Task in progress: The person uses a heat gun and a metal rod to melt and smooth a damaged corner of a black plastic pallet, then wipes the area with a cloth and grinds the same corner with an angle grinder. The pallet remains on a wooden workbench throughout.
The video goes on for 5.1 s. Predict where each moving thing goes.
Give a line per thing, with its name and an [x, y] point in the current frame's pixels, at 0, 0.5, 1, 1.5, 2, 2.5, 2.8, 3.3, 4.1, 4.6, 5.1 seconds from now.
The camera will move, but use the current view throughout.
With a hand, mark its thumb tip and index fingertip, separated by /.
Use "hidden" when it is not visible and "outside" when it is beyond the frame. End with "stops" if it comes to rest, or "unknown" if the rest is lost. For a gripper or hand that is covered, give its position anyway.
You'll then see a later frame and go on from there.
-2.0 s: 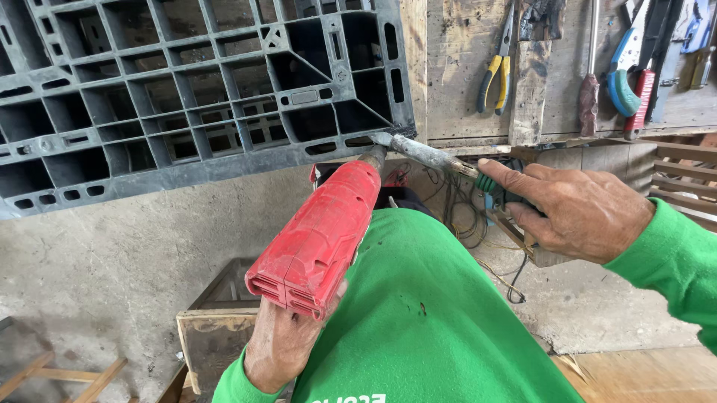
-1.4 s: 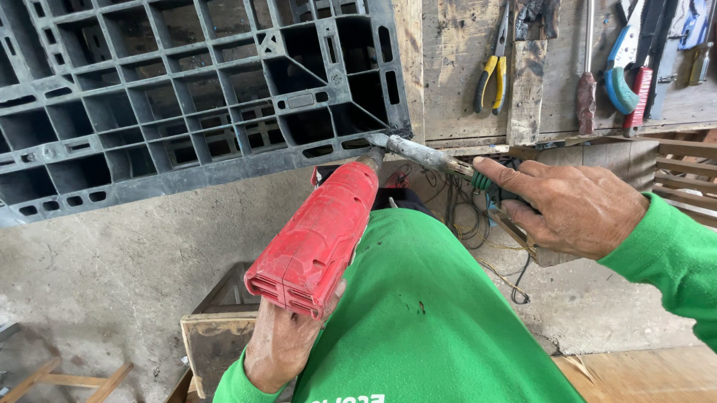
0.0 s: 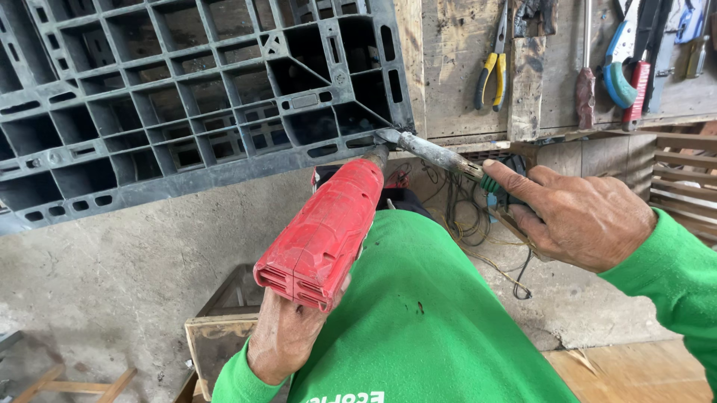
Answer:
red heat gun: [329, 228] [322, 208] [285, 182] [279, 178] [281, 183] [284, 183] [277, 178] [281, 183] [280, 184] [285, 182] [271, 190]
green-handled metal soldering iron: [473, 171] [471, 195] [443, 221] [434, 212] [433, 214] [424, 222] [414, 230] [413, 234] [412, 226] [424, 220] [400, 248]
left hand: [343, 286]/[342, 256] [316, 272]/[321, 240] [282, 249]/[292, 214] [264, 249]/[276, 212] [259, 246]/[272, 207] [262, 245]/[276, 213] [260, 239]/[273, 206] [266, 243]/[277, 214] [262, 244]/[271, 215] [264, 242]/[277, 207] [254, 253]/[259, 231]
right hand: [514, 219]/[491, 161] [491, 246]/[490, 188] [450, 275]/[460, 220] [442, 266]/[447, 206] [436, 264]/[448, 207] [425, 267]/[442, 217] [415, 284]/[428, 235] [410, 287]/[429, 242] [410, 277]/[427, 229] [420, 270]/[439, 224] [392, 299]/[414, 259]

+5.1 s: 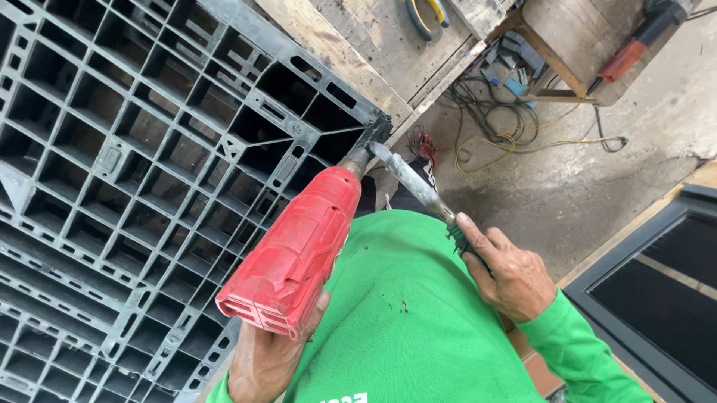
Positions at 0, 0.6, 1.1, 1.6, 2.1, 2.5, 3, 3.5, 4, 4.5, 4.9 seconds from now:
red heat gun: [303, 243] [324, 224] [340, 212] [351, 210] [351, 210] [353, 203] [353, 200] [351, 206] [352, 218] [352, 212] [348, 212]
green-handled metal soldering iron: [444, 213] [452, 186] [466, 173] [467, 170] [457, 159] [455, 165] [458, 165] [460, 151] [452, 134] [450, 151] [445, 160]
left hand: [324, 302]/[316, 281] [352, 283]/[341, 263] [379, 267]/[363, 264] [390, 264]/[372, 248] [392, 264]/[378, 257] [395, 256]/[376, 239] [395, 253]/[374, 231] [394, 263]/[371, 235] [394, 267]/[366, 246] [395, 262]/[367, 240] [392, 261]/[369, 242]
right hand: [467, 261]/[463, 215] [472, 232]/[470, 184] [489, 214]/[481, 168] [494, 206]/[482, 163] [480, 194]/[470, 150] [478, 203]/[468, 159] [481, 203]/[471, 159] [487, 188]/[472, 143] [490, 173]/[461, 121] [477, 187]/[464, 142] [470, 192]/[455, 150]

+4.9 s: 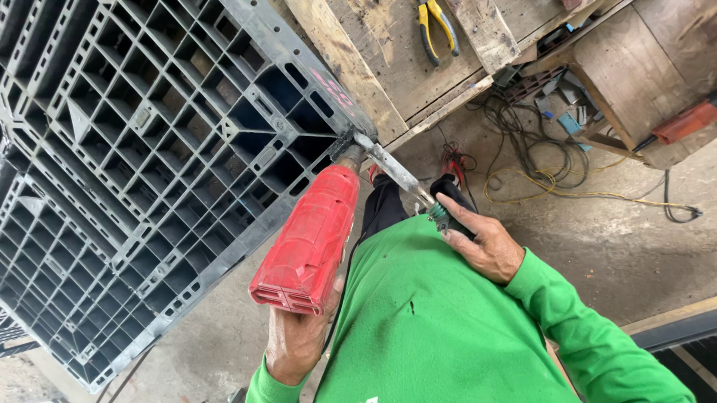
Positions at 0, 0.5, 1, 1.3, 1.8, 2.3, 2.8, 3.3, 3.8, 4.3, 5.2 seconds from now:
red heat gun: [315, 232] [321, 242] [329, 241] [355, 244] [379, 238] [382, 232] [381, 227] [384, 228] [387, 227] [388, 226] [387, 232]
green-handled metal soldering iron: [428, 201] [432, 218] [414, 234] [432, 230] [446, 226] [444, 232] [451, 230] [453, 228] [454, 230] [454, 230] [449, 229]
left hand: [340, 285]/[330, 262] [315, 303]/[316, 278] [300, 293]/[299, 239] [329, 300]/[325, 252] [369, 289]/[351, 248] [375, 284]/[353, 246] [376, 280]/[353, 242] [378, 279]/[355, 244] [382, 279]/[358, 241] [383, 278]/[359, 241] [384, 286]/[358, 249]
right hand: [445, 237]/[440, 194] [440, 257]/[443, 219] [403, 271]/[423, 239] [425, 271]/[444, 237] [450, 270]/[461, 229] [453, 276]/[461, 235] [459, 274]/[468, 232] [462, 274]/[470, 232] [460, 275]/[469, 232] [461, 275]/[472, 232] [457, 273]/[466, 231]

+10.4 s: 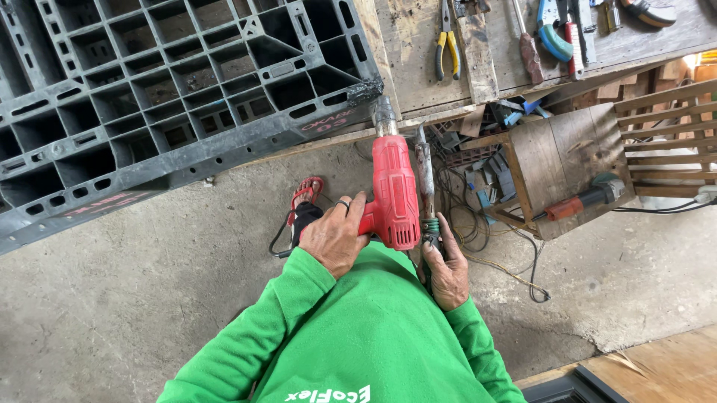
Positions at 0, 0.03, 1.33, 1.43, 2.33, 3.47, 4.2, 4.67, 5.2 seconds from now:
red heat gun: [393, 184] [393, 184] [308, 158] [310, 151] [306, 149] [331, 51] [398, 59] stops
green-handled metal soldering iron: [428, 208] [428, 208] [407, 188] [403, 186] [410, 186] [385, 190] [395, 186] [399, 193] [396, 199]
left hand: [368, 241]/[360, 194] [368, 241]/[360, 193] [293, 199]/[295, 177] [294, 192]/[299, 166] [286, 182]/[295, 164] [309, 96]/[310, 85] [384, 42]/[386, 28] [373, 54]/[397, 11] [379, 54]/[400, 12]
right hand: [426, 246]/[440, 214] [426, 246]/[440, 214] [407, 226]/[422, 188] [402, 227]/[417, 187] [405, 226]/[423, 187] [384, 236]/[394, 190] [390, 232]/[406, 188] [391, 241]/[408, 197] [386, 243]/[407, 204]

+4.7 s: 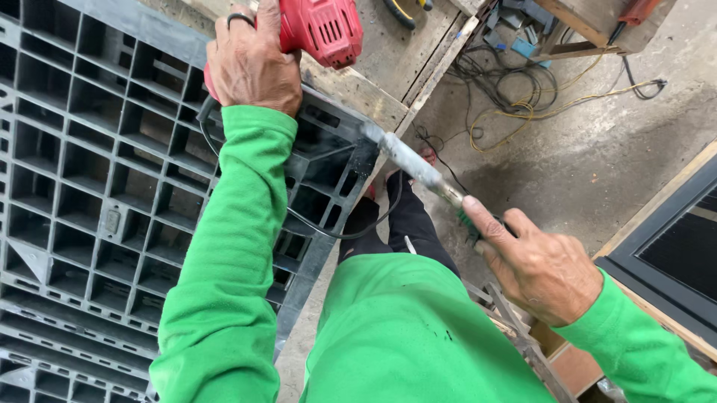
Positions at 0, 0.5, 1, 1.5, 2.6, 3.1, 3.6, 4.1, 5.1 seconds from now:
red heat gun: [316, 27] [317, 20] [319, 17] [321, 14] outside outside outside stops
green-handled metal soldering iron: [453, 197] [454, 205] [448, 212] [402, 237] [402, 233] [405, 238] [398, 233] [400, 237] [398, 239]
left hand: [291, 48]/outside [296, 38]/outside [296, 35]/outside [296, 27]/outside [308, 10]/outside [303, 1]/outside [310, 3]/outside [296, 4]/outside [307, 4]/outside
right hand: [483, 259]/[468, 199] [479, 261]/[472, 207] [462, 260]/[464, 211] [418, 281]/[411, 244] [427, 271]/[410, 239] [416, 280]/[417, 239] [411, 277]/[408, 238] [426, 277]/[407, 245] [422, 276]/[405, 246]

